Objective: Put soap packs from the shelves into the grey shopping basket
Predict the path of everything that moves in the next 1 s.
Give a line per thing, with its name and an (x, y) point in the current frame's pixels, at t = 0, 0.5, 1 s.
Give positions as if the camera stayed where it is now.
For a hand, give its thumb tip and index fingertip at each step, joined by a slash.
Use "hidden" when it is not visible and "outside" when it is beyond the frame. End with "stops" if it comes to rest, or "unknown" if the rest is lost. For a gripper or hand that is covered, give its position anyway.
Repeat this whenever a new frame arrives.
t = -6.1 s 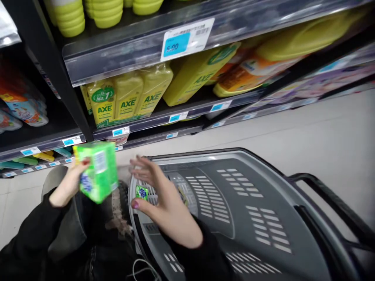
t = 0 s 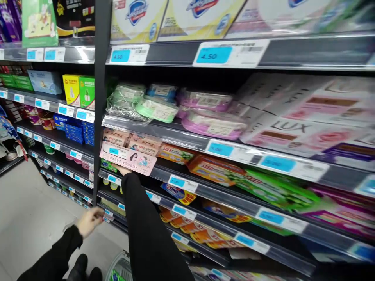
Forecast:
green soap pack: hidden (120, 174) (82, 214)
left hand: (102, 217)/(104, 214) (84, 229)/(87, 222) (74, 209)/(80, 205)
right hand: (113, 160)/(115, 159) (120, 176)/(126, 172) (103, 193)/(106, 192)

